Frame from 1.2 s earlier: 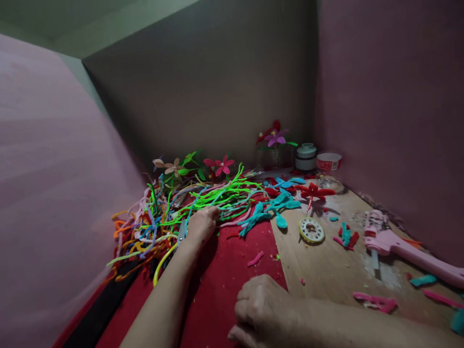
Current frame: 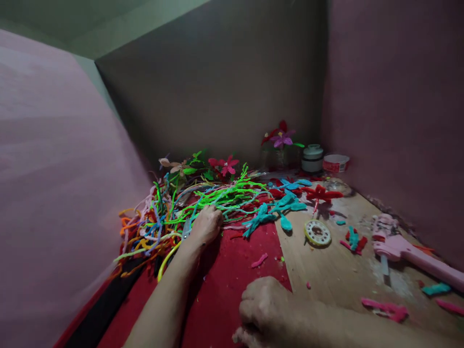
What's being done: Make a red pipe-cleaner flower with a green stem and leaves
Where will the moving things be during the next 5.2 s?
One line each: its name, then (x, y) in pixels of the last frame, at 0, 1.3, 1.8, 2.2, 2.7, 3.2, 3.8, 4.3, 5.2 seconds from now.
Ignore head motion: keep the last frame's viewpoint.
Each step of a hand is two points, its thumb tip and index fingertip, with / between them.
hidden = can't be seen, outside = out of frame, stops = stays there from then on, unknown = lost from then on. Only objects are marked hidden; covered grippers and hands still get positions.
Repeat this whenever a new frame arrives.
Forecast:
left hand: (221, 220)/(222, 224) (206, 204)/(207, 204) (208, 207)/(211, 207) (221, 212)/(221, 205) (220, 212)/(222, 209) (226, 218)/(228, 220) (223, 218)/(226, 221) (225, 219)/(228, 222) (205, 195)/(204, 196)
right hand: (238, 336)/(251, 329) (238, 333)/(252, 327) (240, 333)/(252, 328) (242, 328)/(254, 330) (243, 326)/(254, 328) (243, 328)/(252, 328) (239, 335)/(252, 330) (239, 332)/(250, 326) (240, 291)/(252, 302)

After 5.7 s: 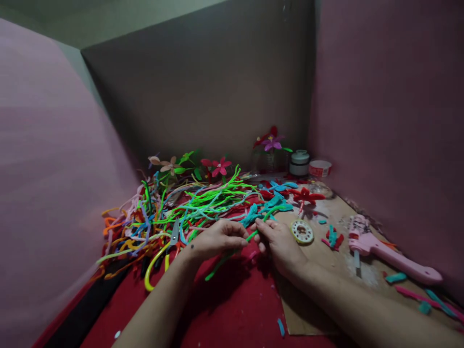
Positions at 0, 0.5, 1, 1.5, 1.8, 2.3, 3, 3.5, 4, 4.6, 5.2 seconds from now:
green pipe cleaner: (243, 243) (246, 237) (258, 247) (250, 254) (249, 258) stops
green pipe cleaner: hidden hidden hidden hidden hidden hidden (220, 185) (228, 161) hidden hidden hidden
left hand: (252, 244)/(250, 245) (241, 239)/(246, 234) (240, 231)/(247, 229) (215, 197)/(220, 194) (216, 198)/(223, 190) (213, 191)/(217, 187) (217, 191)/(217, 193) (228, 165)/(227, 166) unknown
right hand: (256, 218)/(252, 229) (262, 215)/(259, 225) (255, 222)/(254, 232) (251, 227)/(250, 239) (249, 229)/(249, 240) (249, 228)/(249, 241) (249, 229)/(250, 241) stops

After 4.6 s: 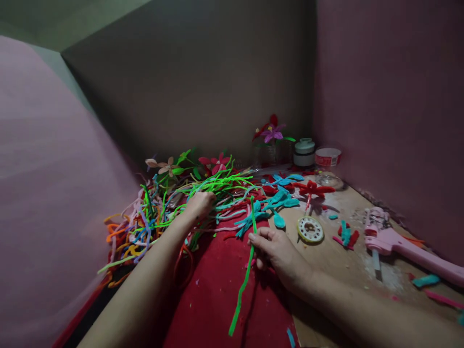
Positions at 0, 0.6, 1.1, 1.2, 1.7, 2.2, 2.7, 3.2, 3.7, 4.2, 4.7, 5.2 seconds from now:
green pipe cleaner: (249, 264) (249, 264) (249, 265) (249, 266) (250, 262) (249, 262) (250, 267) (278, 221) (287, 208) (333, 188) (298, 205) (270, 229)
green pipe cleaner: hidden hidden hidden hidden hidden (234, 176) (237, 160) (256, 191) (244, 214) (234, 208) (211, 208) (214, 215)
left hand: (213, 202)/(216, 205) (215, 210)/(215, 208) (222, 196)/(218, 199) (226, 193)/(220, 197) (234, 181)/(230, 182) (235, 173)/(234, 174) (250, 150)/(247, 152) (259, 190)/(255, 192) (222, 218)/(227, 214) (229, 217)/(227, 190) (202, 209)/(204, 203) (212, 219)/(213, 213)
right hand: (247, 234)/(254, 246) (247, 234)/(254, 246) (247, 234)/(253, 246) (247, 235)/(253, 247) (246, 233)/(253, 245) (246, 235)/(253, 246) (248, 235)/(253, 246) (261, 214)/(259, 210) (273, 193)/(269, 200) (307, 170)/(304, 180) (277, 205)/(281, 199) (268, 211)/(265, 215)

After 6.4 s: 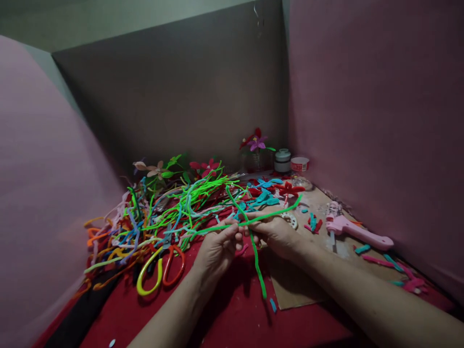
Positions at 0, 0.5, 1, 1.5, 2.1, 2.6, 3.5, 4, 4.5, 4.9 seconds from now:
green pipe cleaner: (252, 238) (249, 241) (252, 234) (249, 233) (241, 251) (257, 264) (240, 247) (239, 245) (233, 242) (230, 241)
green pipe cleaner: (243, 223) (242, 225) (240, 223) (242, 226) (231, 219) (245, 230) (232, 228) (229, 224) (221, 221) (219, 220)
left hand: (238, 226)/(237, 224) (239, 226)/(237, 229) (237, 224)/(240, 229) (243, 229)/(240, 218) (229, 233)/(238, 223) (242, 243)/(254, 220) (234, 235)/(237, 229) (234, 226)/(229, 228) (226, 221)/(219, 228) (224, 221)/(218, 228)
right hand: (247, 226)/(239, 219) (246, 228)/(238, 226) (248, 220)/(237, 220) (244, 223)/(242, 229) (244, 239)/(241, 242) (247, 254)/(240, 249) (246, 259)/(244, 254) (245, 261)/(242, 264) (243, 263)/(243, 268) (247, 271)/(249, 276)

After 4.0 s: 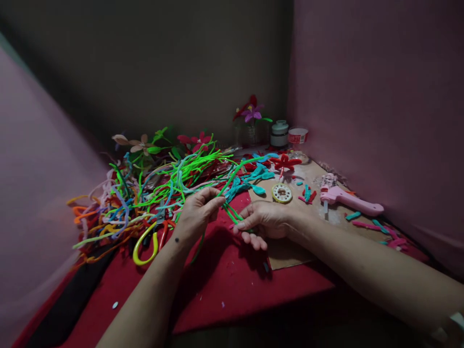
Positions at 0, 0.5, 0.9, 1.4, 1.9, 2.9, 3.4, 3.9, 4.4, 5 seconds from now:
green pipe cleaner: (231, 217) (226, 214) (222, 212) (229, 214) (230, 215) (221, 205) (217, 237) (213, 219) (201, 219) (200, 215)
green pipe cleaner: (221, 197) (212, 194) (209, 193) (226, 203) (236, 207) (238, 198) (225, 225) (217, 215) (203, 218) (203, 213)
left hand: (226, 199)/(221, 201) (217, 194)/(210, 201) (215, 194)/(209, 201) (233, 207)/(225, 214) (236, 209)/(235, 205) (198, 188)/(208, 189) (212, 186)/(221, 181) (183, 181)/(185, 182) (163, 170)/(173, 179) (149, 165)/(158, 173)
right hand: (238, 231)/(235, 233) (235, 233)/(235, 237) (240, 239)/(242, 244) (233, 227)/(227, 230) (235, 212)/(241, 223) (237, 204)/(249, 211) (227, 239)/(245, 243) (224, 220)/(227, 227) (210, 228)/(209, 238) (208, 220)/(203, 230)

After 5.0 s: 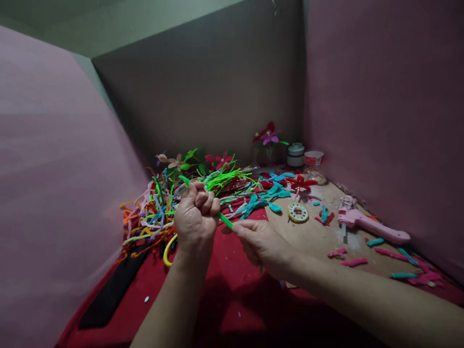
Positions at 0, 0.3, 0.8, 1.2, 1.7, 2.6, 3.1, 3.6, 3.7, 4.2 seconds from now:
green pipe cleaner: (227, 223) (234, 203) (235, 206) (234, 207) (232, 208) (231, 213) (233, 214) (231, 214) (229, 213) (239, 217)
green pipe cleaner: (229, 222) (236, 204) (237, 207) (237, 210) (235, 211) (233, 215) (235, 216) (233, 216) (232, 216) (241, 220)
left hand: (194, 182)/(200, 188) (229, 196)/(231, 191) (240, 207)/(236, 216) (238, 205)/(235, 214) (238, 206)/(235, 210) (234, 207)/(230, 213) (235, 208)/(234, 214) (233, 207)/(231, 212) (232, 207)/(229, 212) (241, 212)/(234, 219)
right hand: (233, 228)/(228, 237) (240, 213)/(239, 223) (241, 218)/(242, 223) (244, 224)/(244, 233) (241, 233)/(241, 237) (239, 229)/(235, 233) (244, 243)/(237, 238) (243, 237)/(242, 240) (241, 237)/(242, 242) (242, 225)/(244, 231)

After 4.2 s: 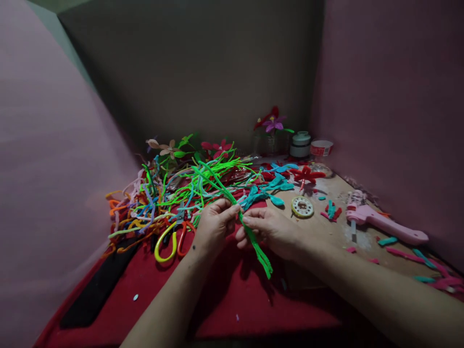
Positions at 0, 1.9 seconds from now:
green pipe cleaner: (241, 215) (251, 214)
left hand: (241, 206)/(233, 214) (241, 217)/(246, 213)
right hand: (242, 221)/(244, 227) (249, 217)/(252, 219)

